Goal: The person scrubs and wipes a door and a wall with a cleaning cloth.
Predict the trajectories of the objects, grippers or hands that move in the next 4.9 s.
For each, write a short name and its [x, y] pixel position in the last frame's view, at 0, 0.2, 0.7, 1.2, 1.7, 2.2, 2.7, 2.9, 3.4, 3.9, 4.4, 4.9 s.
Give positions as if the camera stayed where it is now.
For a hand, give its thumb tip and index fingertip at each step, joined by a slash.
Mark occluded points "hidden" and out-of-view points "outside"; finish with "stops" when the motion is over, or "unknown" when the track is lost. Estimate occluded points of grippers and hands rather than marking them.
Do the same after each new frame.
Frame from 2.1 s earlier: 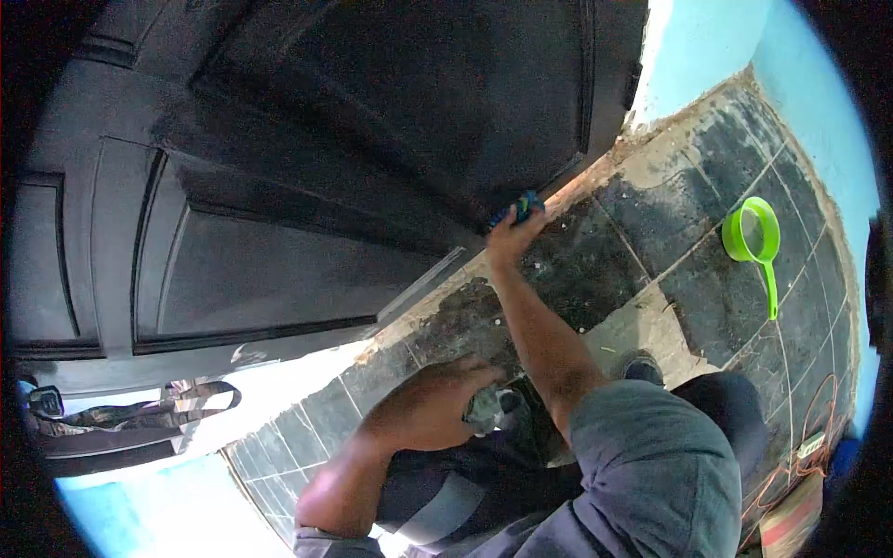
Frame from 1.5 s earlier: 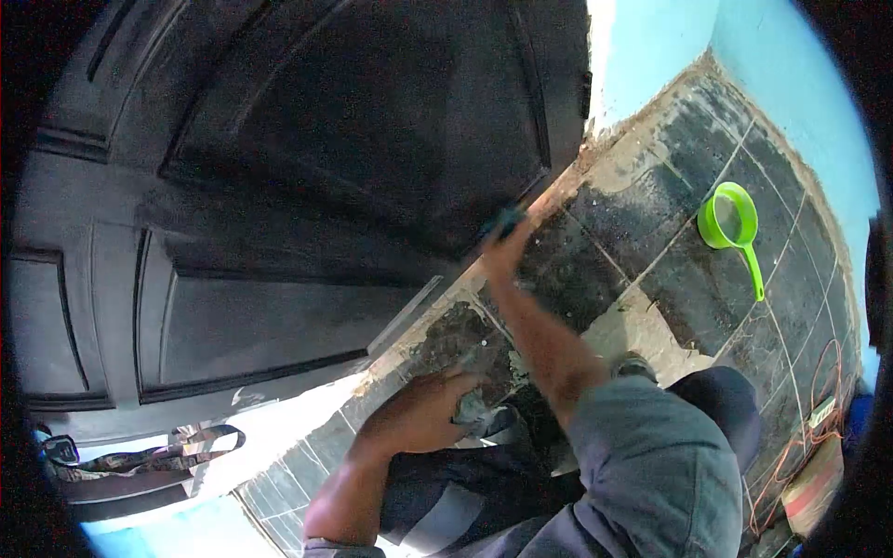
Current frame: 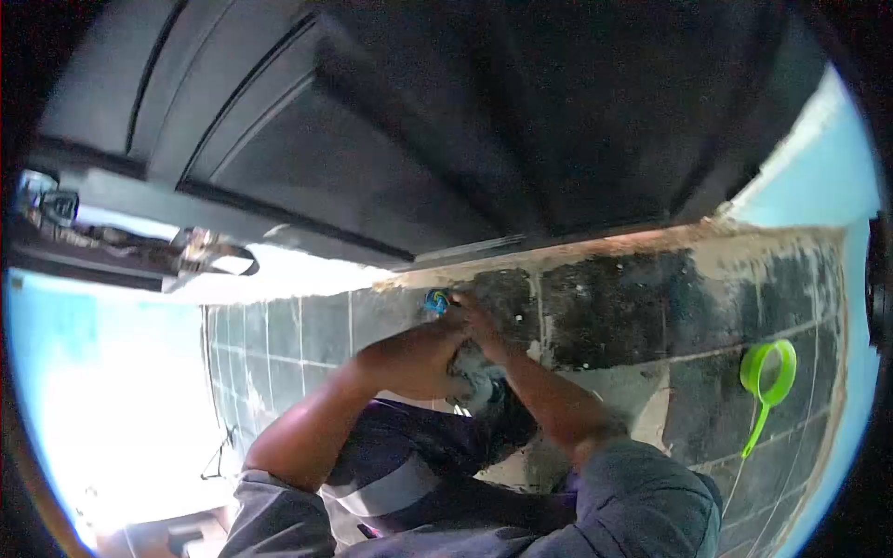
blue multicolored cleaning cloth: [438, 301] [423, 273] [391, 292] [381, 346] [400, 338] [232, 244] [256, 239] [330, 261] [336, 268] [303, 250] [189, 219] [82, 203]
gray rag: [473, 378] [452, 354] [482, 319] [426, 347] [563, 248] [599, 213] [498, 328] [473, 324] [494, 321] [495, 329] [484, 333] [469, 335]
left hand: [467, 389]/[485, 341] [447, 353]/[452, 316] [469, 346]/[445, 266] [426, 378]/[379, 319] [397, 312]/[408, 286] [235, 236]/[210, 234] [273, 236]/[246, 235] [343, 248]/[313, 254] [342, 250]/[317, 256] [316, 226]/[289, 226] [208, 201]/[174, 200] [94, 194]/[73, 199]
right hand: [444, 306]/[450, 295] [436, 286]/[428, 287] [464, 266]/[440, 272] [430, 335]/[415, 340] [573, 272]/[571, 246] [615, 260]/[636, 199] [512, 366]/[509, 330] [489, 356]/[480, 326] [506, 350]/[505, 322] [508, 355]/[501, 330] [497, 363]/[495, 331] [484, 358]/[478, 317]

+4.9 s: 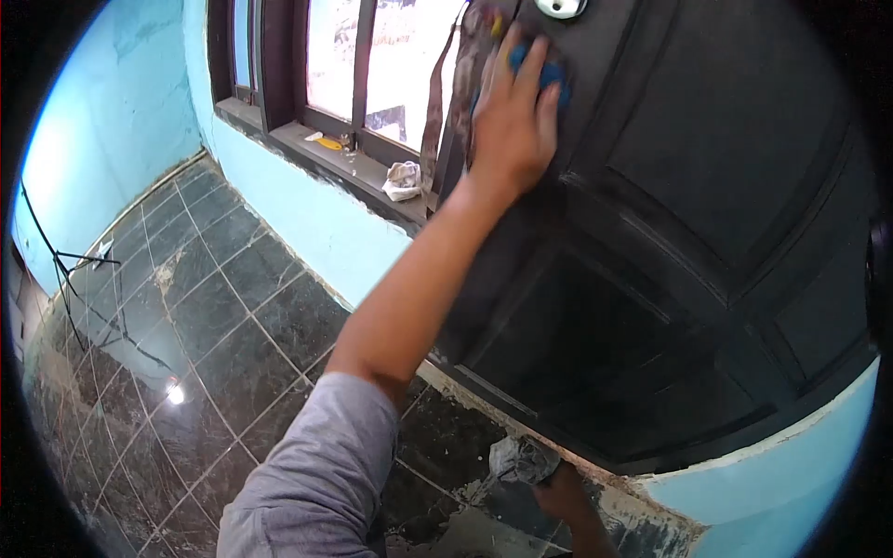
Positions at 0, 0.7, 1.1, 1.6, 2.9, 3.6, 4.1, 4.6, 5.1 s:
blue multicolored cleaning cloth: [533, 68] [514, 188] [542, 172] [712, 344] [615, 288] [521, 307] [522, 378] [485, 368] [456, 361]
gray rag: [522, 460] [517, 478] [512, 480] [496, 483] [496, 507] [507, 503] [523, 497] [535, 497] [531, 495]
left hand: [550, 98]/[543, 54] [535, 194]/[544, 157] [566, 191]/[574, 159] [710, 373]/[736, 374] [624, 308]/[641, 287] [533, 322]/[532, 297] [535, 392]/[541, 378] [508, 369]/[484, 353] [487, 353]/[463, 350]
right hand: [526, 480]/[535, 454] [523, 500]/[526, 475] [517, 503]/[524, 475] [507, 505]/[509, 485] [506, 528]/[506, 489] [517, 524]/[517, 494] [529, 518]/[532, 494] [541, 509]/[541, 491] [542, 512]/[541, 491]

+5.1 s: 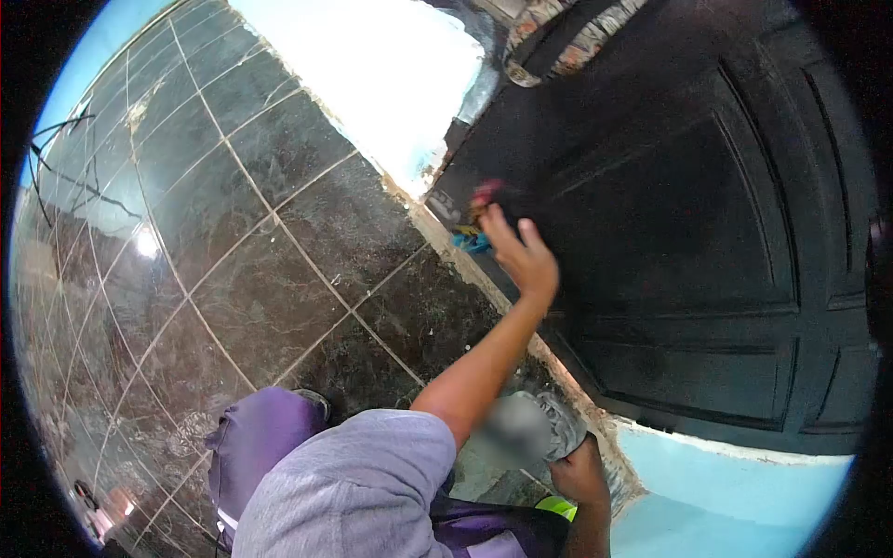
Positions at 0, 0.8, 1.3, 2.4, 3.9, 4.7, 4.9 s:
blue multicolored cleaning cloth: [480, 222] [453, 215] [445, 203] [462, 165] [480, 229] [522, 249] [577, 276]
gray rag: [536, 427] [517, 397] [507, 391] [519, 396] [530, 428] [531, 433] [551, 426]
left hand: [524, 222]/[492, 209] [421, 206]/[419, 209] [445, 195]/[429, 196] [470, 158]/[443, 156] [487, 230]/[481, 226] [529, 248]/[524, 238] [584, 288]/[587, 274]
right hand: [545, 453]/[547, 424] [523, 420]/[526, 394] [516, 412]/[519, 384] [521, 422]/[524, 395] [534, 452]/[536, 426] [530, 460]/[540, 428] [553, 458]/[567, 427]

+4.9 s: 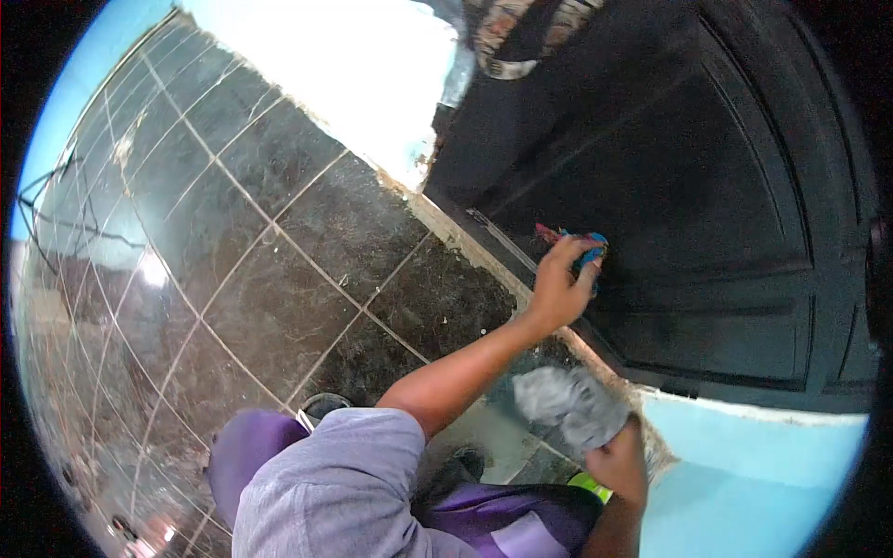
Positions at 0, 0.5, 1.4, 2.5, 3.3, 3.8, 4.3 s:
blue multicolored cleaning cloth: [583, 248] [607, 447] [595, 290] [558, 319] [421, 200] [458, 229] [497, 242]
gray rag: [572, 405] [631, 377] [659, 323] [505, 551] [432, 432] [416, 419] [439, 406]
left hand: [592, 260]/[593, 245] [651, 427]/[655, 403] [591, 420]/[648, 351] outside/[516, 517] [458, 465]/[486, 436] [434, 454]/[473, 432] [458, 444]/[492, 424]
right hand: [577, 437]/[588, 404] [672, 428]/[678, 383] [605, 280]/[599, 275] [557, 314]/[549, 322] [451, 216]/[447, 213] [465, 233]/[458, 230] [505, 241]/[518, 255]

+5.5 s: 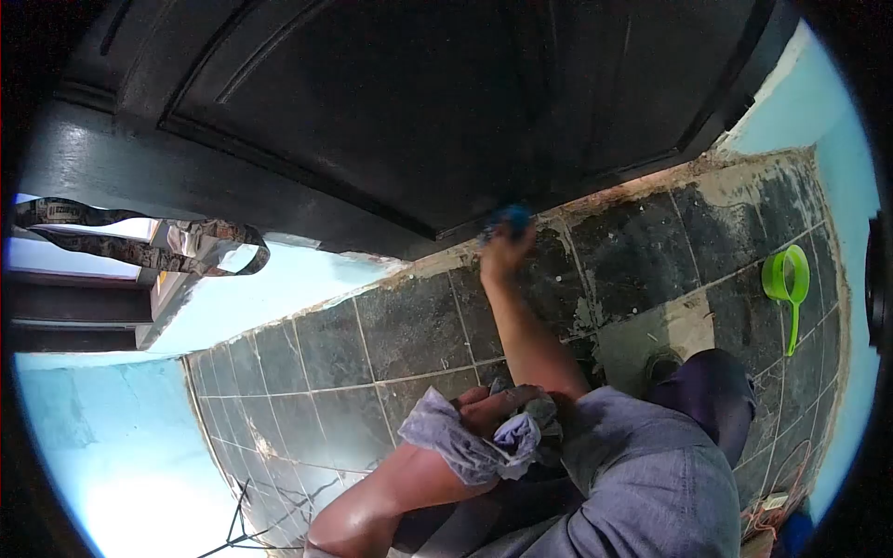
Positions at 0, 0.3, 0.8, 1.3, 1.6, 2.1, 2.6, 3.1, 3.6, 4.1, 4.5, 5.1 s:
blue multicolored cleaning cloth: [509, 223] [449, 226] [482, 227] [443, 197] [441, 244] [444, 239] [459, 240] [549, 204] [541, 208] outside [584, 210] [571, 212]
gray rag: [480, 438] [489, 434] [491, 445] [479, 471] [477, 453] [478, 458] [481, 449] [472, 435] [487, 435] [531, 438] [576, 419] [560, 389]
left hand: [510, 461]/[538, 416] [523, 447]/[552, 409] [525, 465]/[555, 423] [524, 480]/[555, 440] [524, 473]/[547, 447] [523, 481]/[546, 457] [515, 472]/[541, 451] [505, 461]/[532, 431] [520, 461]/[549, 438] [555, 470]/[598, 443] [581, 444]/[619, 400] [567, 379]/[552, 331]
right hand: [513, 213]/[526, 207] [445, 229]/[466, 214] [473, 235]/[488, 219] [440, 214]/[448, 196] [451, 253]/[443, 236] [460, 251]/[448, 237] [475, 242]/[464, 226] [546, 212]/[556, 195] [541, 209]/[545, 194] outside [577, 220]/[567, 208] [598, 238]/[549, 189]

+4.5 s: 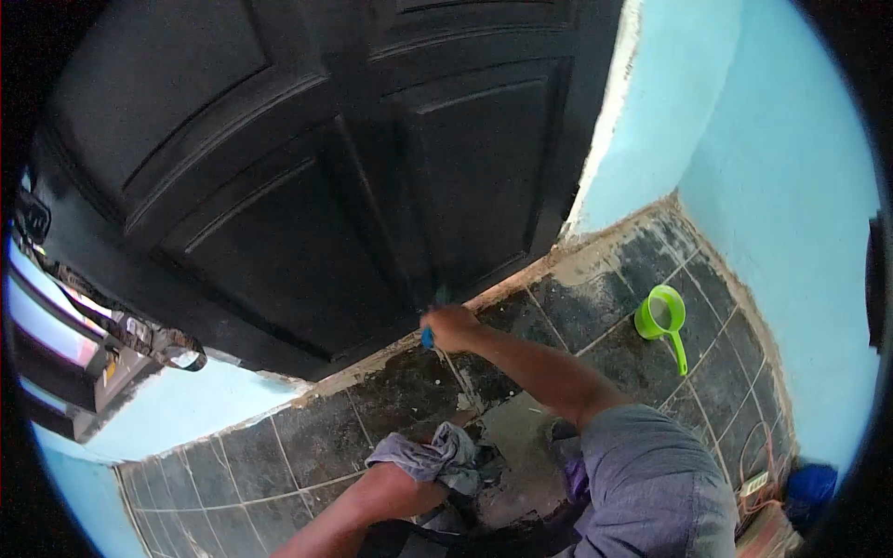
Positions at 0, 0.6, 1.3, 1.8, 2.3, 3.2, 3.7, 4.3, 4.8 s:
blue multicolored cleaning cloth: [434, 321] [347, 317] [526, 234] [539, 191] [378, 271] [269, 351] [462, 372] [459, 352] [477, 365]
gray rag: [428, 459] [382, 419] [421, 400] [436, 387] [412, 399] [372, 245] [452, 75] [594, 9] [579, 179]
left hand: [440, 478]/[459, 441] [397, 420]/[356, 377] [440, 394]/[421, 355] [435, 386]/[423, 345] [412, 388]/[386, 346] [326, 378]/[296, 345] [480, 399]/[468, 365] [484, 395]/[471, 352] [498, 409]/[492, 361]
right hand: [430, 329]/[421, 321] [344, 323]/[347, 309] [512, 233]/[527, 220] [530, 193]/[540, 182] [381, 272]/[391, 265] [447, 165]/[413, 146] outside outside [574, 144]/[561, 134]

